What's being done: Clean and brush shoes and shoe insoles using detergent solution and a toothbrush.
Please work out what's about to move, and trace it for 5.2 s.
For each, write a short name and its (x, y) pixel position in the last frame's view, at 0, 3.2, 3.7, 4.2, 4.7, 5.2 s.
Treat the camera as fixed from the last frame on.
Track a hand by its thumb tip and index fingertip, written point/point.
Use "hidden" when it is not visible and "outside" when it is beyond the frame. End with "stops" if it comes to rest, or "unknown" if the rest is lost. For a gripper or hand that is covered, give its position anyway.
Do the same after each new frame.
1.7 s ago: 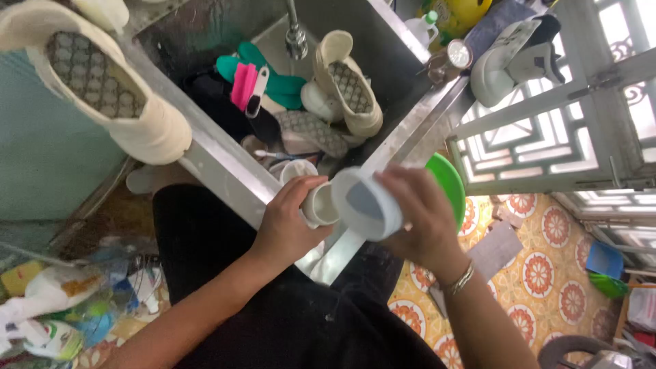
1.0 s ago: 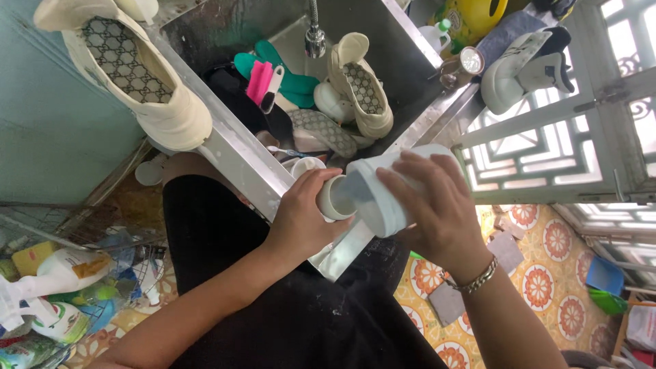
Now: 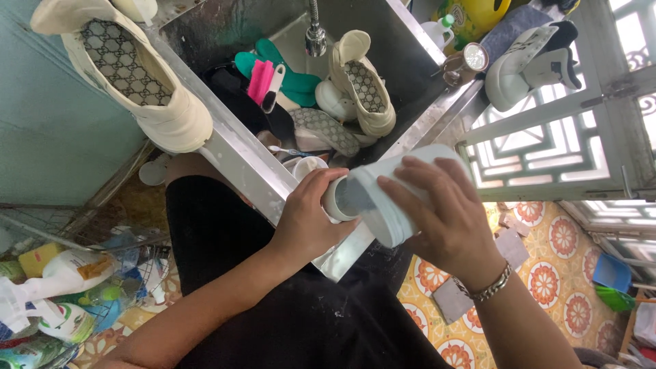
small mug with white interior: (339, 200) (257, 178) (277, 228) (286, 255) stops
light blue plastic bottle: hidden outside (462, 205) (424, 251) (433, 297) (390, 296)
dark blue bottle cap: hidden outside (522, 195) (465, 260) (482, 301) (391, 289)
left hand: (359, 220)/(347, 172) (281, 194)/(247, 158) (296, 238)/(274, 203) (301, 267)/(288, 234) (303, 295)/(252, 228) (362, 309)/(378, 287)
right hand: (397, 225)/(381, 178) outside (463, 201)/(517, 176) (403, 259)/(468, 233) (412, 280)/(447, 264) (372, 307)/(394, 266)

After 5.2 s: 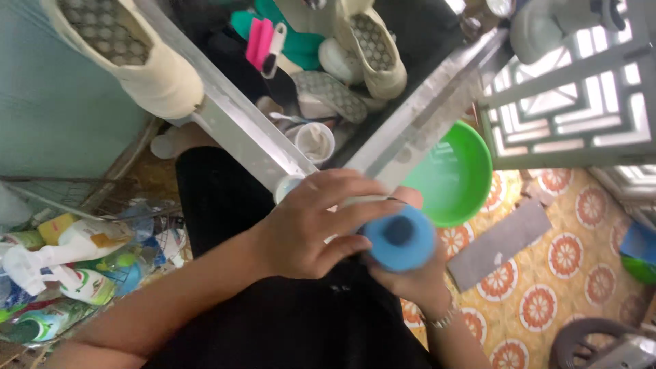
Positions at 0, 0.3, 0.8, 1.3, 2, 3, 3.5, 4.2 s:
light blue plastic bottle: (398, 239) (378, 237) (367, 235) (356, 223) (365, 221) stops
dark blue bottle cap: (399, 232) (369, 219) (315, 197) (254, 172) (258, 192) stops
left hand: (363, 233)/(380, 207) (375, 247)/(384, 214) (350, 251)/(345, 207) (246, 165)/(256, 153) (241, 187)/(262, 181) stops
right hand: (379, 250)/(403, 208) (353, 256)/(378, 202) (346, 253)/(366, 202) (353, 243)/(357, 193) (345, 231)/(346, 182) (336, 235)/(346, 190) stops

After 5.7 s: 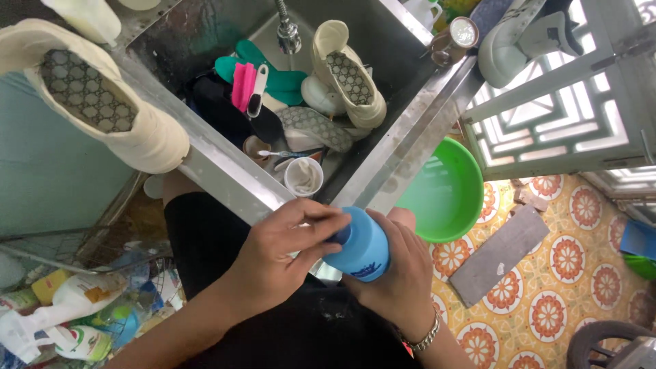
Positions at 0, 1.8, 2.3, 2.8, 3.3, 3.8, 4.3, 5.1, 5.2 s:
small mug with white interior: hidden hidden hidden hidden (248, 169) (248, 177) (342, 221) (346, 214) (345, 213)
light blue plastic bottle: (361, 246) outside outside outside outside outside hidden hidden hidden
dark blue bottle cap: (338, 232) outside outside outside outside outside hidden hidden hidden
blue and white toothbrush: (284, 154) (284, 154) (284, 154) (284, 154) (293, 144) (303, 133) (372, 233) stops
right hand: (347, 268)/(372, 213) outside outside outside (288, 167)/(286, 153) (319, 144)/(322, 136) (387, 246)/(390, 235) (364, 231)/(371, 220) (368, 233)/(372, 227)

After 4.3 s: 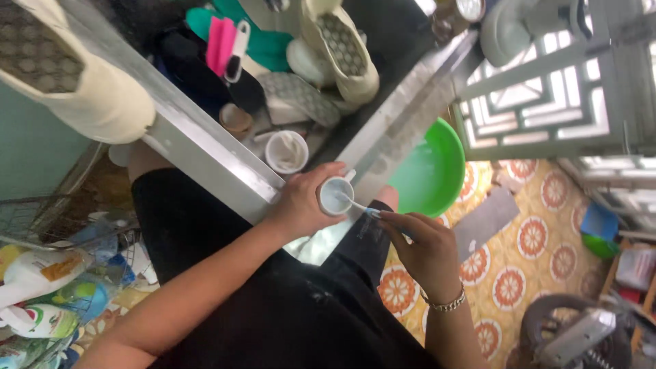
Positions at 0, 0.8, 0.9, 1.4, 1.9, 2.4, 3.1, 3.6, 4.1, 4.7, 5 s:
blue and white toothbrush: (366, 209) (368, 201) (369, 205) (377, 214) (371, 215) (369, 216) (369, 216) (374, 215) (377, 218) (370, 216) (376, 220)
right hand: (381, 223)/(385, 212) (359, 207)/(367, 196) (363, 209)/(367, 203) (373, 215)/(380, 214) (372, 216)/(378, 214) (375, 215)/(380, 214) (372, 213)/(380, 211) (374, 214)/(381, 213) (373, 217)/(381, 216) (375, 219)/(381, 218) (378, 219)/(383, 217)

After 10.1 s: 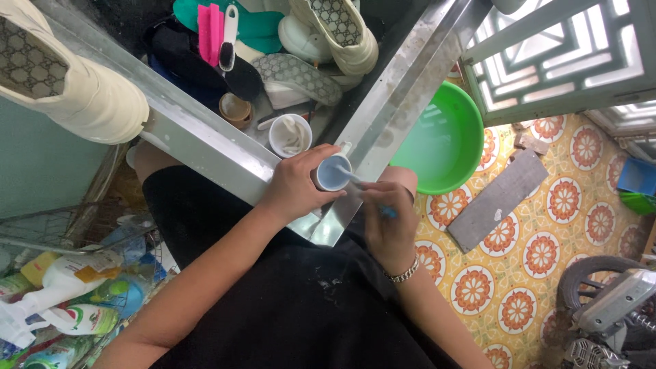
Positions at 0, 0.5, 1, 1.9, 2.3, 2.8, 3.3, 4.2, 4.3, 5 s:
blue and white toothbrush: (366, 190) (363, 194) (361, 195) (361, 194) (374, 190) (373, 187) (372, 186) (372, 174) (372, 174) (362, 189)
left hand: (343, 194)/(339, 148) (343, 195)/(339, 148) (344, 196)/(339, 149) (343, 194)/(340, 148) (343, 195)/(340, 148) (345, 196)/(338, 145) (347, 199)/(338, 145) (345, 201)/(329, 125) (345, 203)/(329, 126) (339, 192)/(333, 141)
right hand: (368, 193)/(374, 195) (366, 194)/(374, 194) (367, 194)/(373, 193) (366, 195)/(373, 195) (371, 193)/(378, 192) (373, 187)/(379, 187) (369, 186)/(376, 186) (373, 181)/(414, 156) (379, 180)/(414, 158) (366, 191)/(374, 189)

